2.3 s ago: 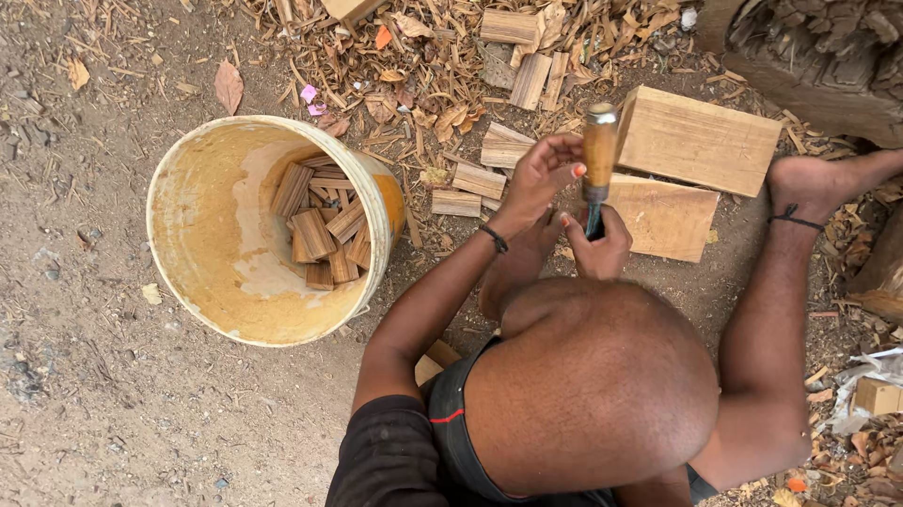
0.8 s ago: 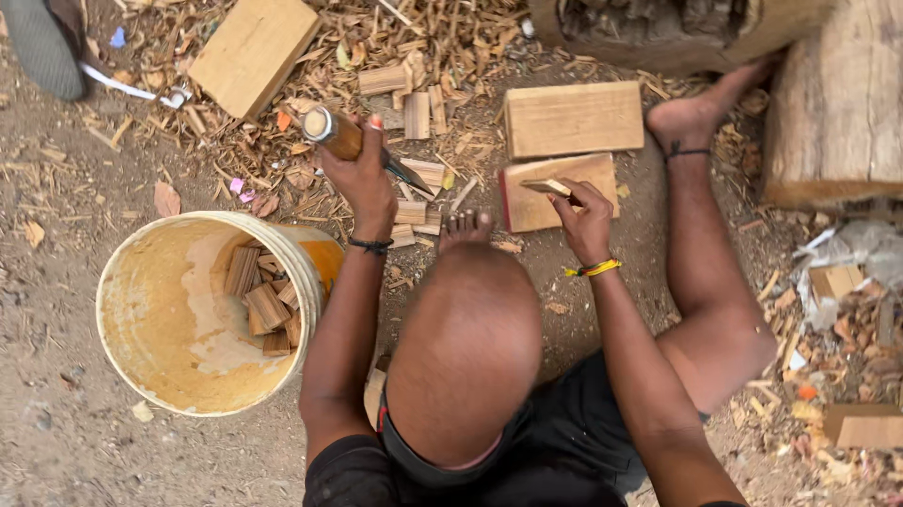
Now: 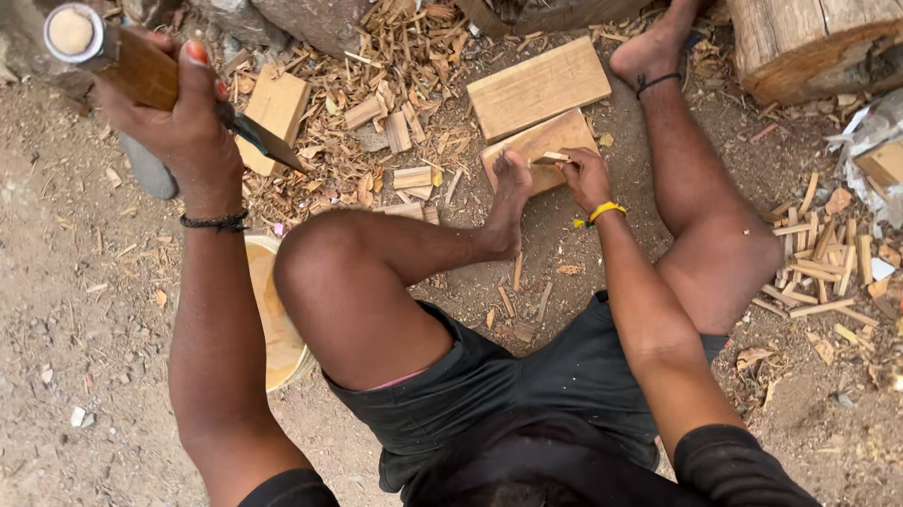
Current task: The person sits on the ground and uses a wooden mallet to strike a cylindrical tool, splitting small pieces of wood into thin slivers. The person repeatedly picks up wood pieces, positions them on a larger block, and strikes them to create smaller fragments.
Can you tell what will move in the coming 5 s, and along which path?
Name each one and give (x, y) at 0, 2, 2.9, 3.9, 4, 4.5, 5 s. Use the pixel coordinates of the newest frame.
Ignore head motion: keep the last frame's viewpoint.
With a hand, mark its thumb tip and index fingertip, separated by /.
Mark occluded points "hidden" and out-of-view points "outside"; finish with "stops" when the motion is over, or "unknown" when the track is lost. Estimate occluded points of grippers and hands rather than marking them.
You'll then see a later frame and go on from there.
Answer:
wide chisel with wooden handle: (176, 90) hidden (586, 117) (572, 94) (568, 86) (615, 108) (608, 116)
wooden mallet: hidden hidden hidden outside outside (886, 205) (812, 132)
right hand: (559, 165)/(560, 150) (693, 372)/(698, 369) (637, 420)/(648, 407) (850, 356)/outside (828, 334)/outside (820, 232)/(876, 203) (771, 192)/(883, 121)

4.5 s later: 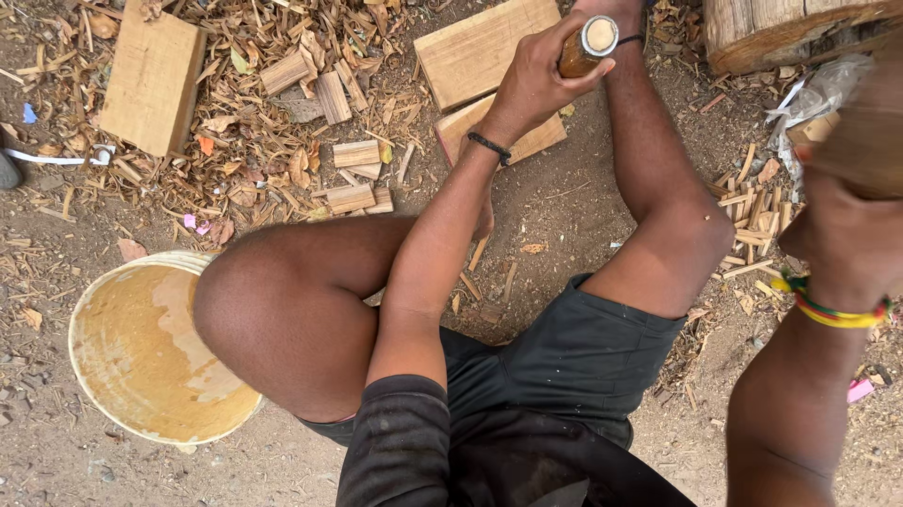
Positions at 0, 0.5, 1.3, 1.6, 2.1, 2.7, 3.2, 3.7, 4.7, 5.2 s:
wide chisel with wooden handle: (578, 56) (576, 68) hidden hidden hidden (562, 74) (538, 28) (579, 70) (580, 58) (559, 65)
wooden mallet: (861, 148) (813, 80) (656, 86) (657, 90) (645, 95) (717, 108) (724, 119) (718, 125) (758, 97) (633, 97)
left hand: (605, 74)/(593, 27) (606, 82)/(596, 40) (566, 102)/(554, 65) (565, 100)/(555, 70) (568, 111)/(562, 86) (589, 88)/(587, 53) (578, 30)/(558, 8) (600, 98)/(611, 62) (599, 93)/(600, 56) (565, 112)/(570, 81)
right hand: (795, 179)/(851, 147) (759, 146)/(893, 67) (673, 156)/(761, 41) (662, 160)/(755, 65) (644, 169)/(722, 88) (676, 174)/(780, 112) (677, 183)/(776, 128) (672, 188)/(772, 132) (720, 148)/(857, 55) (668, 160)/(742, 56)

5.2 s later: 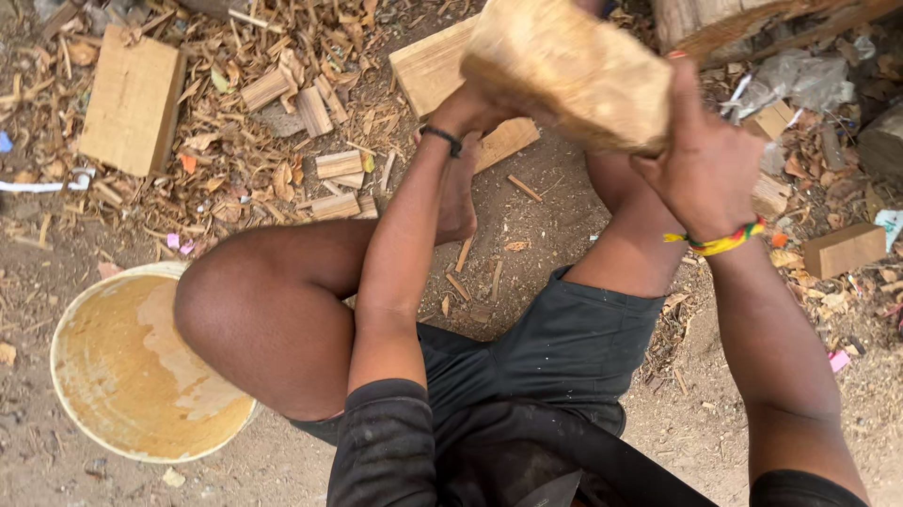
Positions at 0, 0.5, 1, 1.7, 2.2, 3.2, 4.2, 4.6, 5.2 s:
wide chisel with wooden handle: (530, 69) (511, 76) (464, 11) (480, 32) (482, 32) (531, 64) (544, 59) (529, 65) (520, 78)
wooden mallet: (600, 92) (588, 97) (538, 77) (588, 91) (588, 91) (574, 115) (810, 109) (650, 100) (625, 104)
left hand: (537, 115)/(540, 87) (541, 94)/(532, 69) (510, 2)/outside (522, 28)/(503, 20) (521, 25)/(501, 18) (565, 74)/(551, 54) (569, 83)/(568, 35) (558, 91)/(554, 48) (550, 106)/(546, 68)
right hand: (634, 156)/(694, 58) (578, 161)/(629, 104) (531, 131)/(546, 91) (487, 126)/(480, 115) (488, 128)/(484, 115) (553, 178)/(575, 189) (728, 145)/(773, 124) (639, 201)/(684, 168) (614, 205)/(657, 169)

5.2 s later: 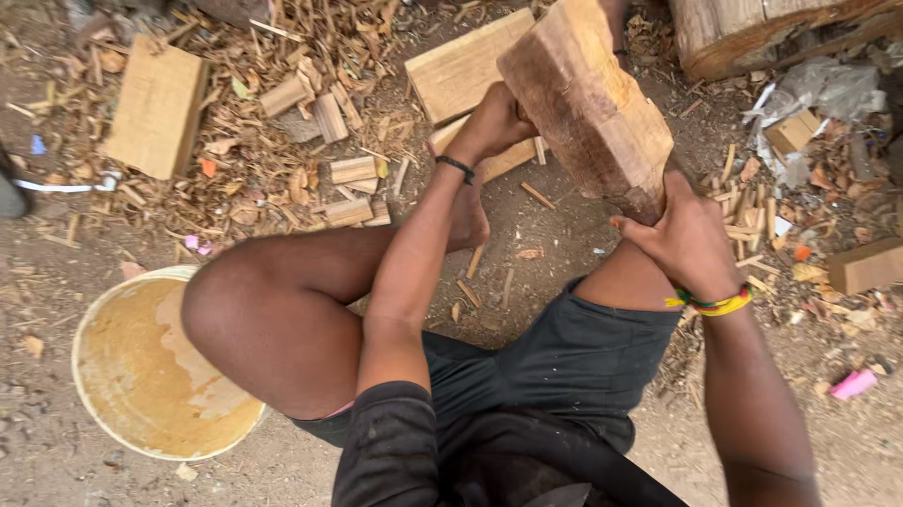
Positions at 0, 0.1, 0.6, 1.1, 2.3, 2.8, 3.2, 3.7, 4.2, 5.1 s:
wide chisel with wooden handle: (527, 99) (525, 101) (529, 101) (530, 91) (528, 100) (520, 108) hidden hidden hidden (512, 123)
wooden mallet: (604, 127) (616, 126) (750, 147) (766, 149) (649, 103) (620, 107) (596, 110) (583, 101) (559, 109) (600, 70)
left hand: (557, 124)/(552, 89) (553, 122)/(547, 94) (560, 118)/(550, 83) (560, 109)/(550, 71) (550, 123)/(548, 87) (539, 130)/(533, 103) (544, 131)/(539, 102) (545, 135)/(541, 100) (531, 156)/(525, 99) (530, 143)/(529, 115)
right hand: (619, 220)/(661, 184) (619, 221)/(660, 183) (697, 217)/(711, 223) (709, 226)/(722, 244) (643, 195)/(712, 160) (638, 201)/(703, 163) (632, 198)/(688, 168) (620, 188)/(667, 152) (592, 189)/(633, 141) (592, 162)/(646, 107)

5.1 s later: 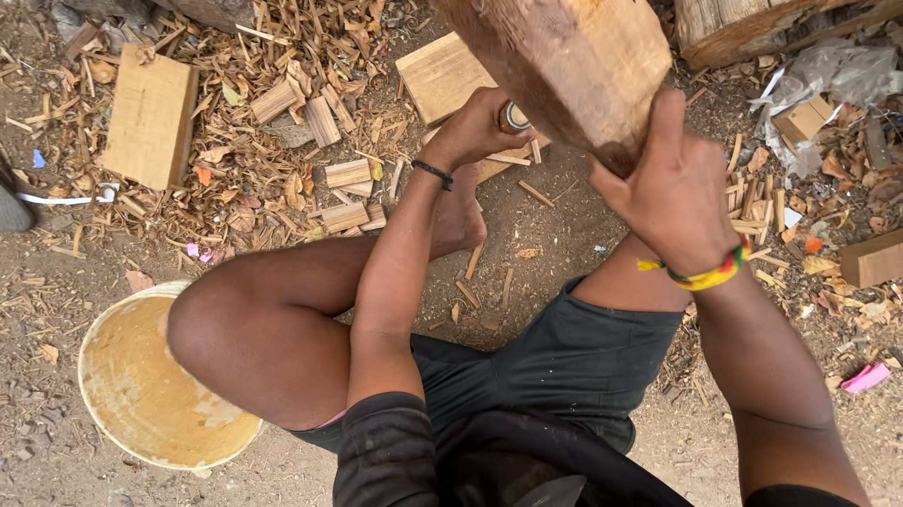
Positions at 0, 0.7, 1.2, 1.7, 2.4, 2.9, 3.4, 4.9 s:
wide chisel with wooden handle: (509, 120) (520, 79) (530, 40) (544, 99) (426, 97) (386, 119) (376, 117) hidden
wooden mallet: (581, 82) (534, 87) (628, 126) (576, 97) (557, 71) stops
bunch of thin wood slivers: hidden hidden (524, 166) (524, 166) (520, 153) (517, 143) (515, 177) (504, 195)
left hand: (529, 140)/(528, 110) (526, 141)/(521, 122) (567, 44)/(548, 27) (564, 106)/(571, 87) (472, 135)/(476, 103) (436, 148)/(433, 124) (424, 148)/(428, 118) unknown
right hand: (590, 164)/(645, 105) (570, 170)/(608, 127) (597, 186)/(617, 169) (558, 167)/(584, 148) (488, 150)/(507, 120) (527, 151)/(529, 135) (523, 189)/(528, 167) (503, 214)/(501, 200)

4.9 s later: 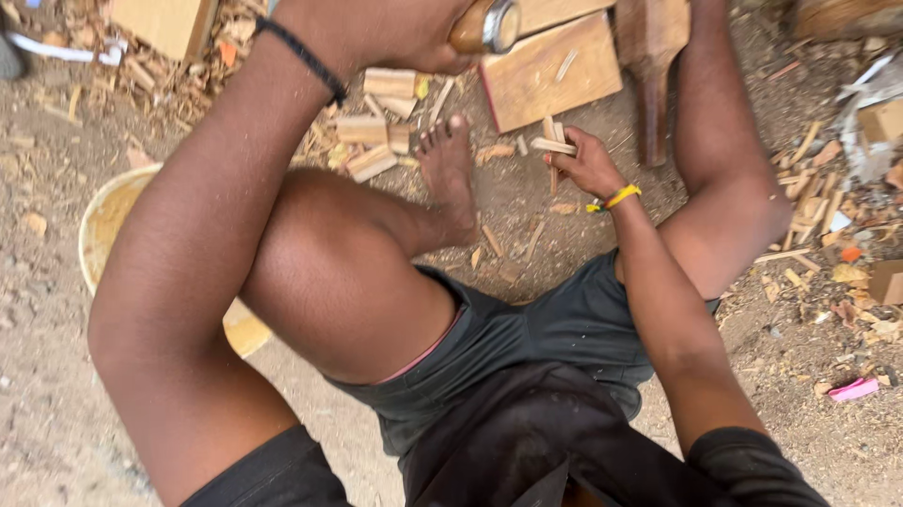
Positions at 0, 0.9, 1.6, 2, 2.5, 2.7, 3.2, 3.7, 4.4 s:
wide chisel with wooden handle: hidden (449, 32) (427, 32) outside outside outside outside outside (415, 42)
bunch of thin wood slivers: (553, 141) (751, 241) hidden hidden hidden hidden hidden (892, 187) hidden
small flat wood piece: hidden hidden hidden hidden hidden hidden (582, 25) (555, 53) (547, 80)
right hand: (543, 160)/(544, 144) (719, 240)/(720, 223) outside (574, 71)/(578, 56) (413, 128)/(420, 120) (419, 126)/(420, 115) (586, 44)/(590, 42) (545, 73)/(554, 57) (554, 86)/(548, 69)

